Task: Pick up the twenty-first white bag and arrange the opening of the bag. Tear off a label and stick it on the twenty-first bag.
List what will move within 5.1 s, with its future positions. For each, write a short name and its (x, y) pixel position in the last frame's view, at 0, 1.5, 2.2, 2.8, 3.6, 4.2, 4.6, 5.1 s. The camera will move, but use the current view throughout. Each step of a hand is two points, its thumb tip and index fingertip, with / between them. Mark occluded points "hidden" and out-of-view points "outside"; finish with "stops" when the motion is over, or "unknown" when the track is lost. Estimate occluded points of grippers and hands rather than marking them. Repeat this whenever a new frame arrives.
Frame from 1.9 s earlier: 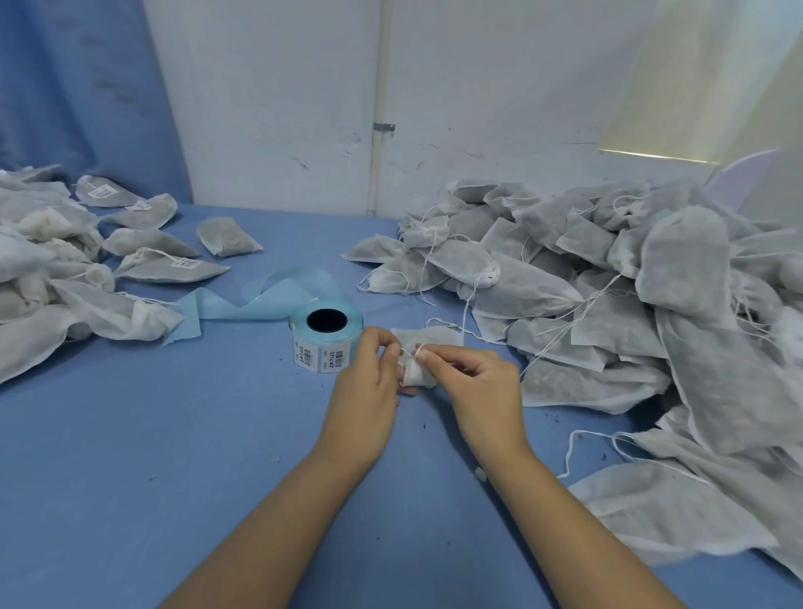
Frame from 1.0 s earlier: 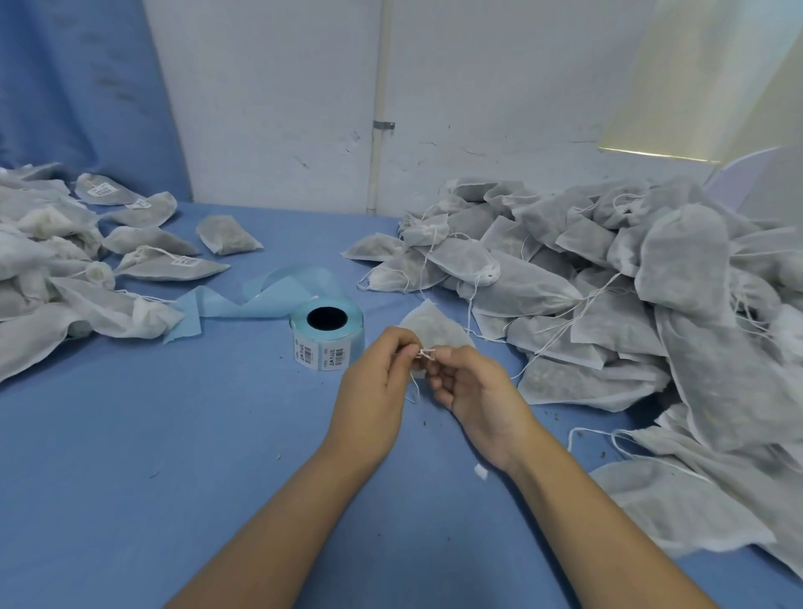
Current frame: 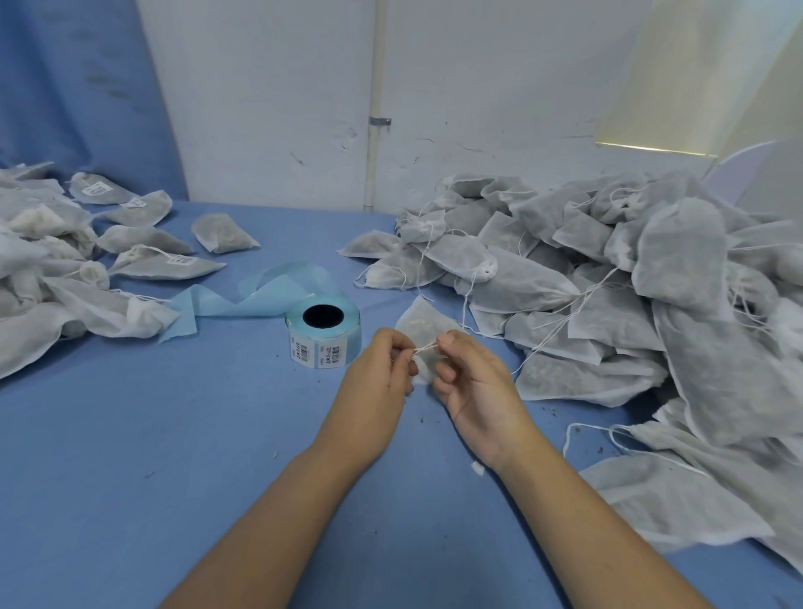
white drawstring bag: (425, 333) (429, 336) (400, 334) (403, 338) (380, 320) (323, 373) (312, 388) (305, 391)
left hand: (407, 348)/(416, 356) (406, 357)/(418, 354) (364, 340)/(377, 320) (382, 342)/(375, 289) (385, 320)/(387, 315) (310, 368)/(322, 354) (293, 365)/(325, 352) (281, 367)/(316, 335)
right hand: (432, 341)/(444, 343) (434, 343)/(435, 349) (437, 347)/(447, 344) (424, 350)/(435, 351) (402, 348)/(416, 350) (378, 361)/(378, 317) (370, 368)/(361, 311) (357, 360)/(363, 348)

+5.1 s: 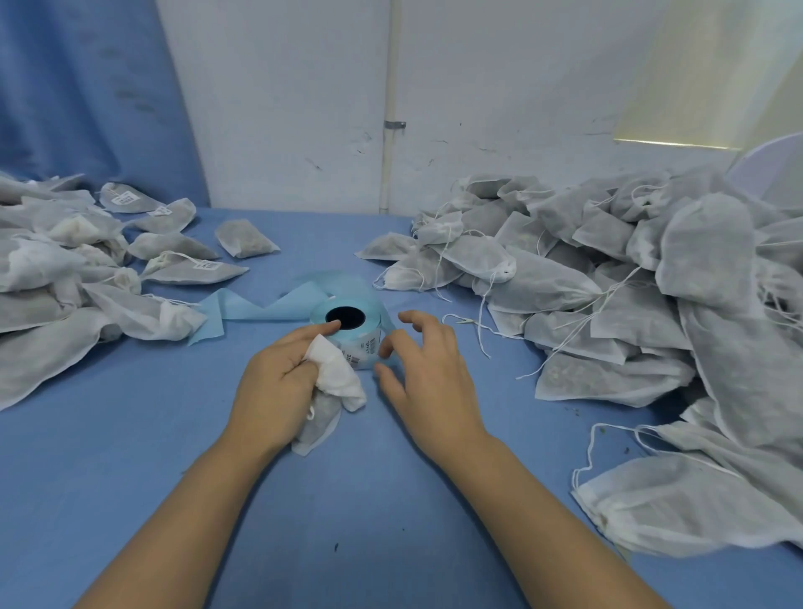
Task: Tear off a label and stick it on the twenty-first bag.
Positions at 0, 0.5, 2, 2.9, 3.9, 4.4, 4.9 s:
white drawstring bag: (329, 392) (347, 396) (370, 403) (365, 347) (389, 341) (407, 334) (404, 340)
blue roll of barcode labels: (348, 330) (362, 332) (365, 329) hidden hidden (378, 327) (378, 327)
white barcode label: hidden (403, 347) (428, 342) (380, 385) (401, 374) (420, 351) (409, 364)
left hand: (306, 368)/(339, 337) (329, 373)/(365, 373) (353, 389)/(390, 344) (368, 350)/(361, 326) (393, 336)/(387, 325) (415, 360)/(421, 355) (400, 347)/(417, 358)
right hand: (379, 361)/(385, 349) (439, 335)/(439, 334) (441, 333)/(436, 330) (392, 368)/(395, 316) (375, 372)/(395, 352) (407, 342)/(404, 351) (418, 338)/(406, 348)

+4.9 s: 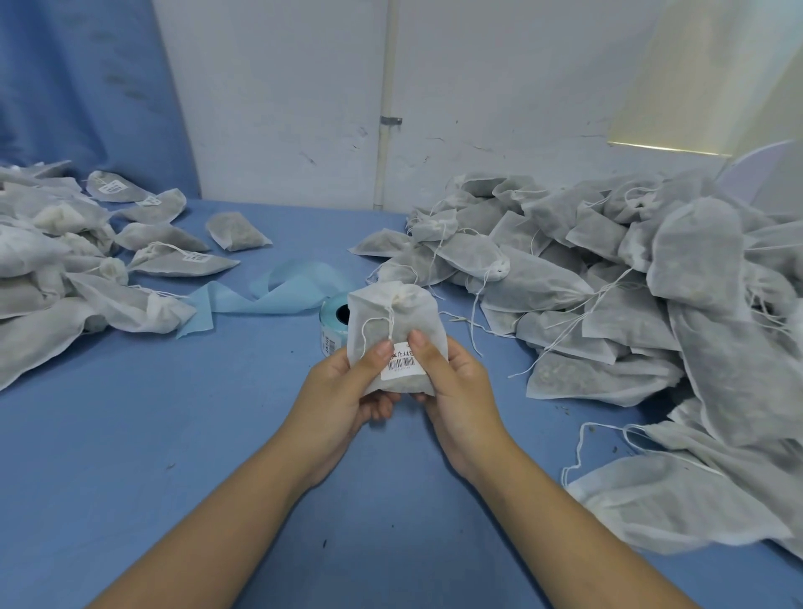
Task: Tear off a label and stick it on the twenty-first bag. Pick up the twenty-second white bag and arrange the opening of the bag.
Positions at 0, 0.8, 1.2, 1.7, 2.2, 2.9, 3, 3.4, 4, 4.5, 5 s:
white drawstring bag: (397, 337) (111, 251) stops
white drawstring bag: (536, 283) (536, 283) (536, 283) (546, 283) (507, 262) (439, 309) (453, 307) (416, 301) (427, 311) stops
white barcode label: (401, 360) (227, 290) (121, 247) stops
left hand: (393, 343)/(410, 355) (360, 310)/(349, 271) (478, 324)/(505, 314) (576, 324)/(582, 328) (451, 241)/(463, 247) (387, 261)/(391, 278) (404, 280)/(405, 310) (428, 335)/(433, 344) (417, 344)/(421, 340) (411, 346)/(400, 350) (409, 352)/(420, 338)
right hand: (411, 334)/(398, 344) (434, 327)/(416, 337) (464, 337)/(455, 326) unknown

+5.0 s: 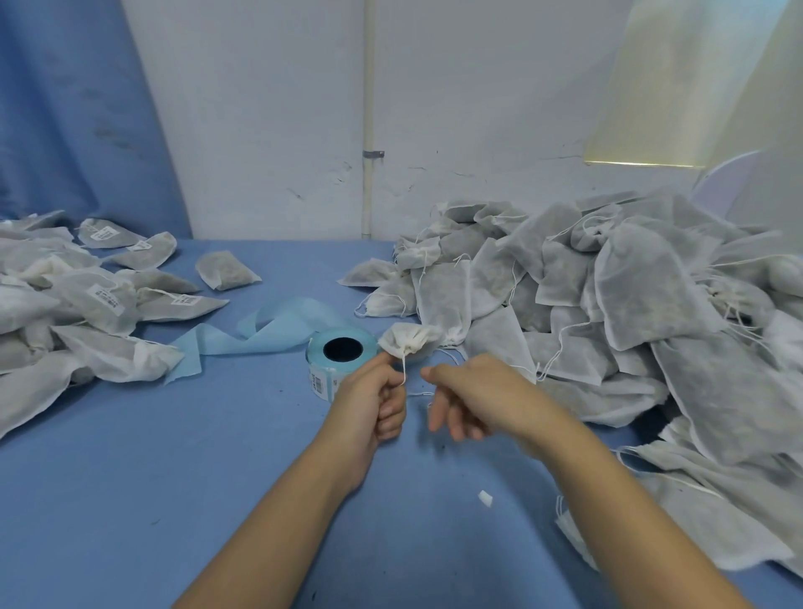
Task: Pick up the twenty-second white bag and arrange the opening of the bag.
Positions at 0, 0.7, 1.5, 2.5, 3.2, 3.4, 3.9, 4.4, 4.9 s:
white drawstring bag: (409, 339) (421, 339) (423, 343) (410, 366) (423, 365) (420, 358) (424, 357) (424, 362) (426, 369)
left hand: (396, 385)/(407, 370) (411, 388)/(420, 364) (413, 375)/(418, 380) (435, 386)/(432, 395) (407, 370)/(415, 378) (412, 370)/(421, 375) (415, 372)/(421, 382) (418, 373)/(421, 378) (410, 408)/(422, 341)
right hand: (415, 373)/(427, 429) (422, 361)/(414, 356) (434, 370)/(427, 373) (442, 368)/(432, 347) (412, 386)/(422, 394) (418, 383)/(426, 388) (434, 369)/(430, 380) (449, 365)/(452, 376) (456, 379)/(458, 375)

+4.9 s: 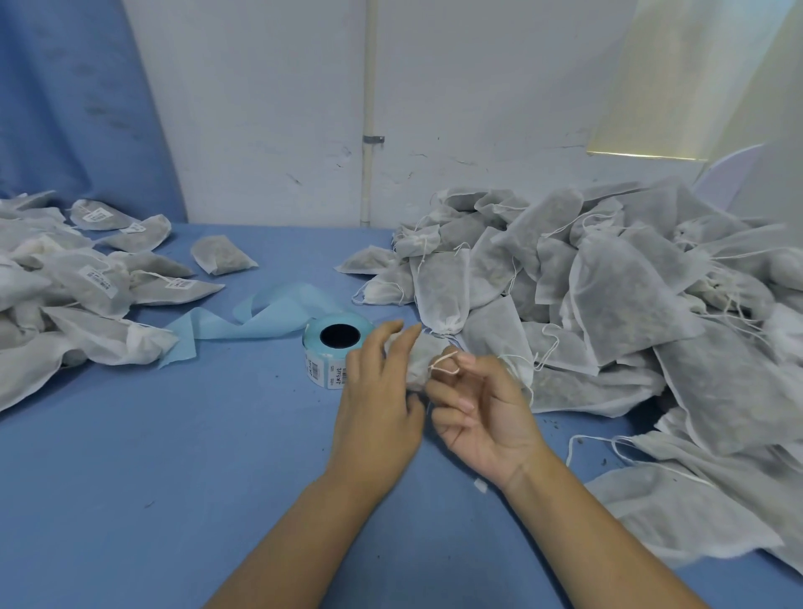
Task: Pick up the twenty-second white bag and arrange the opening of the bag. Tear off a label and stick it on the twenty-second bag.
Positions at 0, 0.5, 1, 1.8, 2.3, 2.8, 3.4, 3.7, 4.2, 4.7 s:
white drawstring bag: (424, 357) (398, 347) (391, 345) (355, 355) (321, 405) (334, 405) (352, 406) (362, 413) stops
white barcode label: hidden hidden hidden hidden hidden (371, 369) (402, 360) (395, 362) hidden hidden
left hand: (407, 396)/(420, 328) (359, 338)/(368, 309) (356, 334)/(361, 294) (350, 357)/(347, 344) (307, 395)/(337, 343) (319, 379)/(348, 389) (329, 380)/(366, 361) (341, 391)/(381, 366) (348, 399)/(386, 367) (353, 394)/(387, 369)
right hand: (455, 365)/(456, 363) (431, 358)/(447, 354) (412, 365)/(417, 365) (423, 385)/(412, 352) (392, 385)/(374, 340) (406, 364)/(410, 367) (431, 352)/(433, 354) (426, 353)/(428, 352) (390, 380)/(389, 344) (394, 369)/(385, 357)

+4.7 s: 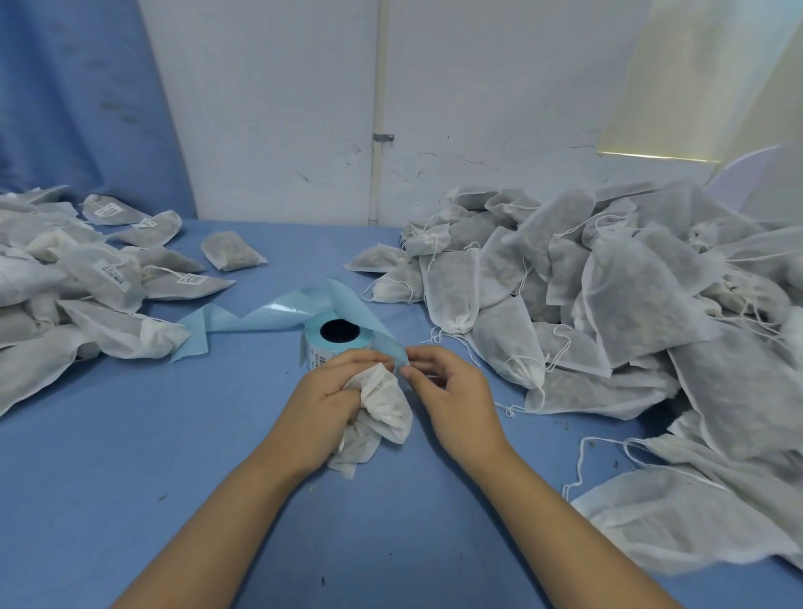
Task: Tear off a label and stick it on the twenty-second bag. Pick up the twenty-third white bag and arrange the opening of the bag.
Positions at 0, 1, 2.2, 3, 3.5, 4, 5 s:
white drawstring bag: (375, 414) (374, 363) (398, 334) (400, 344) (89, 227) stops
white drawstring bag: (508, 340) (508, 340) (508, 340) (508, 340) (508, 340) (509, 328) (413, 329)
white barcode label: hidden (425, 356) (404, 363) (413, 363) hidden hidden hidden
left hand: (364, 392)/(398, 367) (378, 363)/(378, 333) (416, 374)/(404, 341) (402, 359)/(407, 370) (359, 310)/(355, 276) (422, 356)/(443, 348) (408, 337)/(405, 339)
right hand: (405, 368)/(396, 355) (432, 355)/(443, 334) (397, 356)/(401, 352) (431, 335)/(414, 349) (423, 347)/(416, 352) (510, 361)/(506, 326) (454, 363)/(450, 365)

